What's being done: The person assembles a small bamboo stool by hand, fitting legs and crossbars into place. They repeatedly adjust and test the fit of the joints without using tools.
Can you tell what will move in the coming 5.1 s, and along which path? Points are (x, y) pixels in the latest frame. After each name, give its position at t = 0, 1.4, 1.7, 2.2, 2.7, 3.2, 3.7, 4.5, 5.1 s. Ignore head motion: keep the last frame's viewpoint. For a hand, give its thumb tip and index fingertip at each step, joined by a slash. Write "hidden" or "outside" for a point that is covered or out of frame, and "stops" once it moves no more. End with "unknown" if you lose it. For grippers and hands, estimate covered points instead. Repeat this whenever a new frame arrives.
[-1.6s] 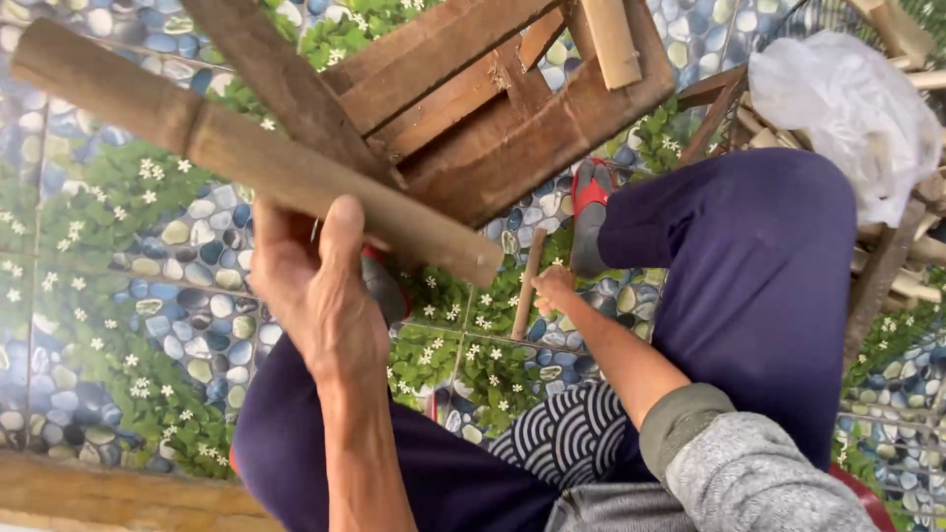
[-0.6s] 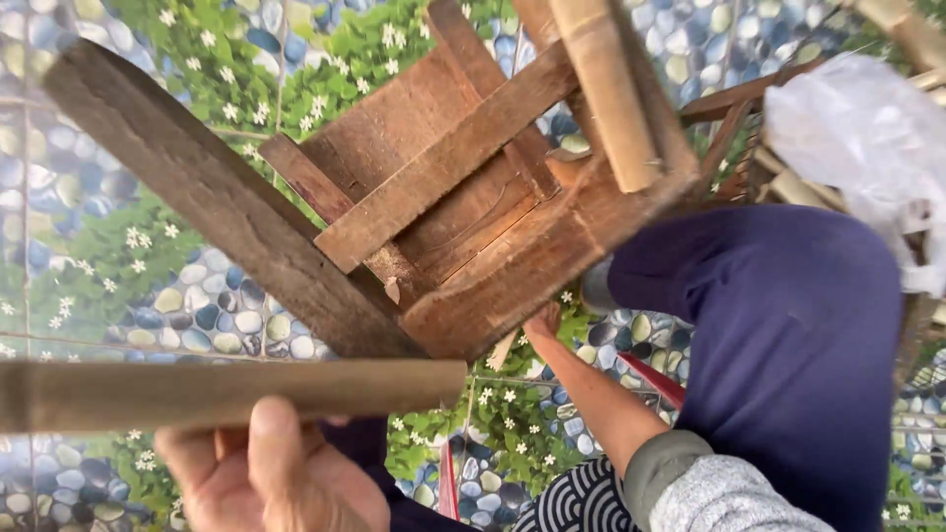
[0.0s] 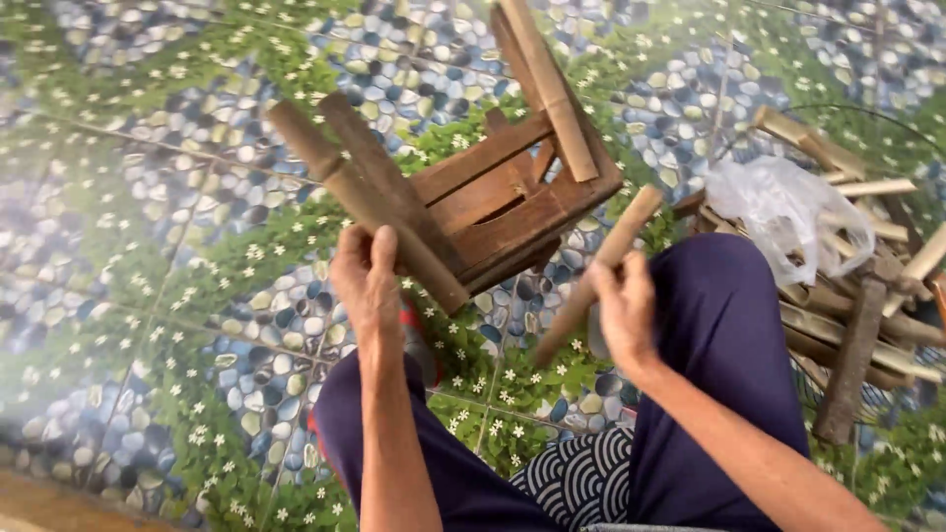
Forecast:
split bamboo slat with a nail: (370, 207) (375, 191) (377, 190) (375, 192) (379, 178) (363, 196) (370, 196) (380, 196) (401, 172)
split bamboo crossbar slat: (599, 276) (566, 222) (560, 225) (553, 226) (556, 210) (556, 228) (550, 225) (567, 217) (576, 210)
left hand: (381, 230)/(379, 235) (391, 212)/(360, 191) (392, 213)/(362, 192) (391, 214)/(356, 190) (404, 250)/(393, 243) (408, 257)/(396, 254) (409, 258)/(399, 247) (466, 280)/(485, 252) (463, 284)/(489, 252)
right hand: (592, 266)/(600, 264) (595, 198)/(592, 187) (591, 199)/(586, 184) (583, 202)/(579, 187) (581, 197)/(581, 191) (574, 215)/(574, 215) (569, 213)/(570, 211) (577, 209)/(581, 205) (587, 203)/(592, 201)

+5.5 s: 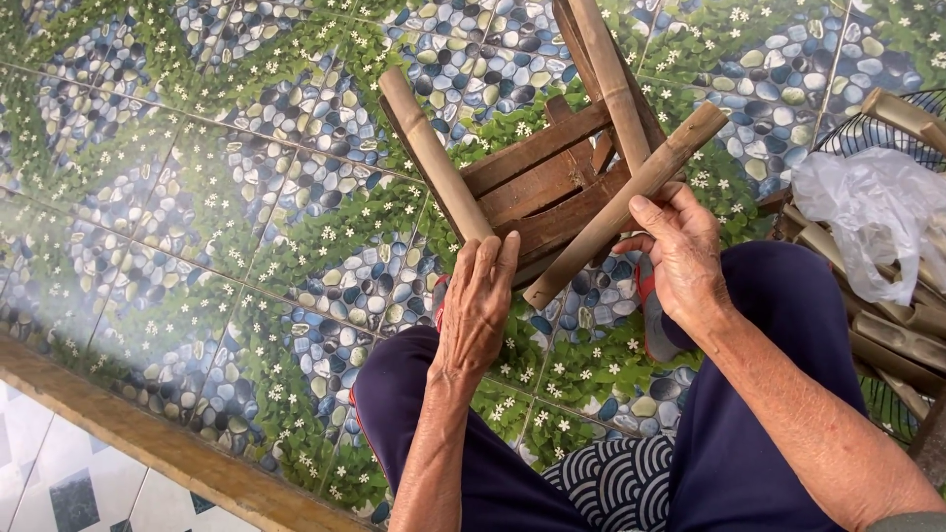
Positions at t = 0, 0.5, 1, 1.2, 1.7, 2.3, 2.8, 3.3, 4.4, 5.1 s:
split bamboo crossbar slat: (625, 205) (621, 209) (613, 215) (606, 217) (582, 231) stops
left hand: (488, 274)/(516, 233) (497, 274)/(519, 231) (484, 264)/(510, 221) (459, 262)/(475, 222) (525, 272)/(464, 229) (512, 268)/(462, 232) (491, 270)/(461, 249) (492, 269)/(474, 265) stops
right hand: (633, 202)/(639, 199) (632, 202)/(636, 199) (629, 203)/(632, 201) (628, 209)/(631, 207) (612, 219)/(614, 216) (608, 222)/(604, 227) (650, 268)/(659, 268) (615, 133)/(647, 101) (629, 144)/(653, 101) (675, 152)/(683, 139)

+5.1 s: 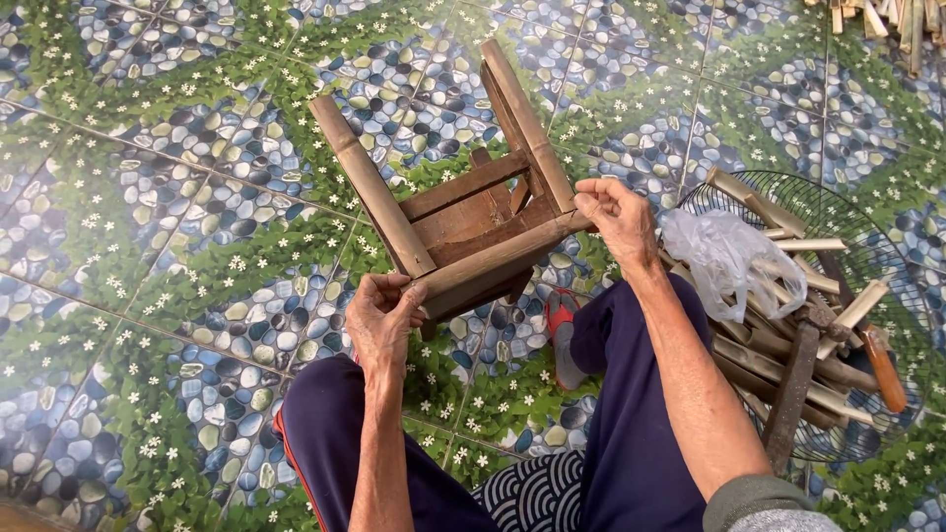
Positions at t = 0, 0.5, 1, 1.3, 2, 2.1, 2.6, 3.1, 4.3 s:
right hand: (577, 194)/(583, 185) (566, 191)/(573, 190) (571, 189)/(577, 195) (538, 171)/(556, 160) (540, 164)/(551, 149) (538, 165)/(550, 151) (539, 162)/(551, 152) (529, 158)/(539, 141) (384, 243)/(386, 196)

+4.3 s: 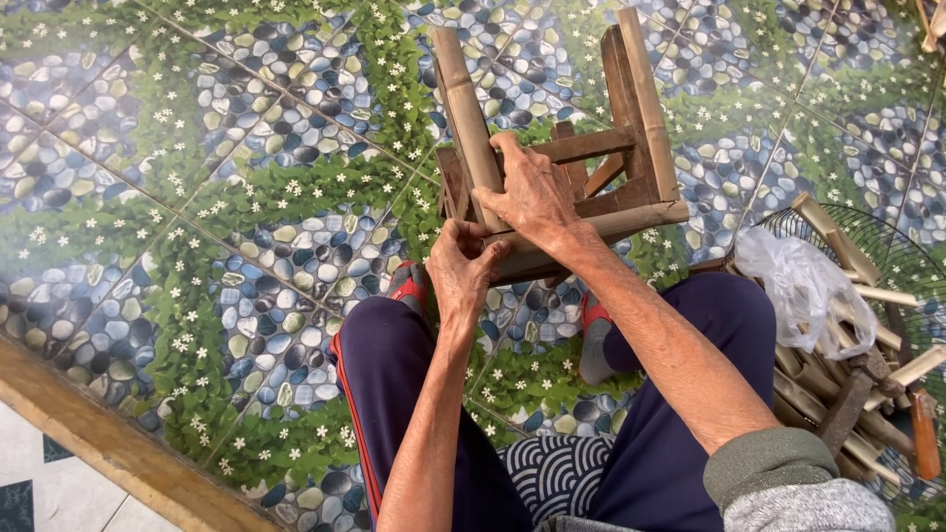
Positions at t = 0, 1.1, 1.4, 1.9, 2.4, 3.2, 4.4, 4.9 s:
right hand: (482, 193)/(493, 146) (582, 246)/(585, 213) (586, 242)/(585, 224) (590, 242)/(589, 225) (589, 239)/(588, 224) (581, 238)/(583, 219) stops

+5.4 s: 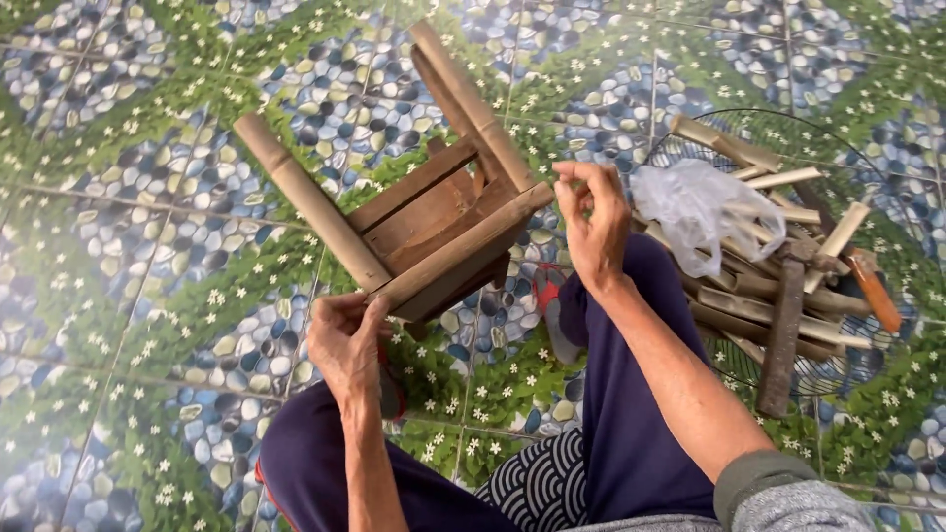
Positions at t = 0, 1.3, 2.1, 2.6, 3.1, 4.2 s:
right hand: (562, 183)/(554, 173) (512, 158)/(509, 133) (514, 158)/(511, 134) (514, 163)/(507, 136) stops

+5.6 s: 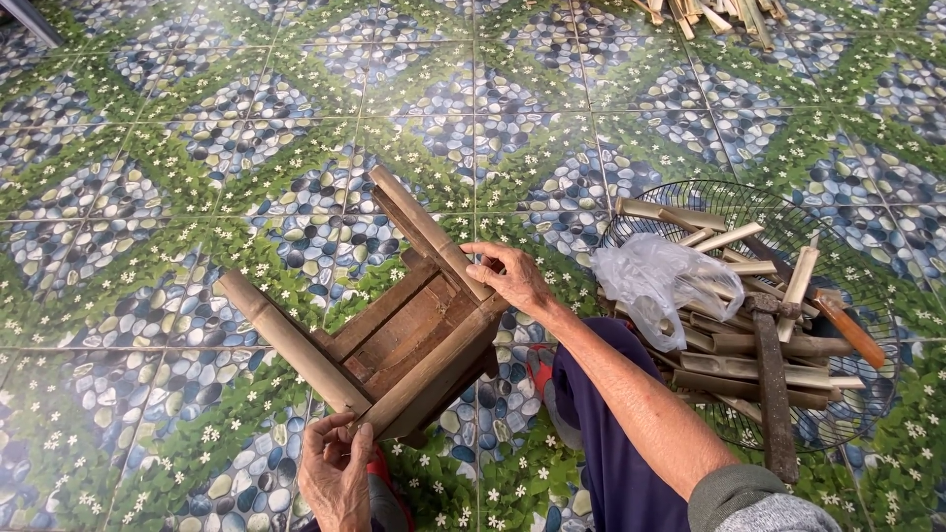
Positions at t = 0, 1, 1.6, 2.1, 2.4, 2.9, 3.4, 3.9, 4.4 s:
right hand: (469, 270)/(462, 250) (470, 269)/(462, 249) (468, 270)/(461, 249) (472, 268)/(463, 248) (473, 263)/(463, 247) (500, 271)/(499, 267) (505, 292)/(494, 271) (450, 260)/(453, 229) (449, 258)/(448, 227)

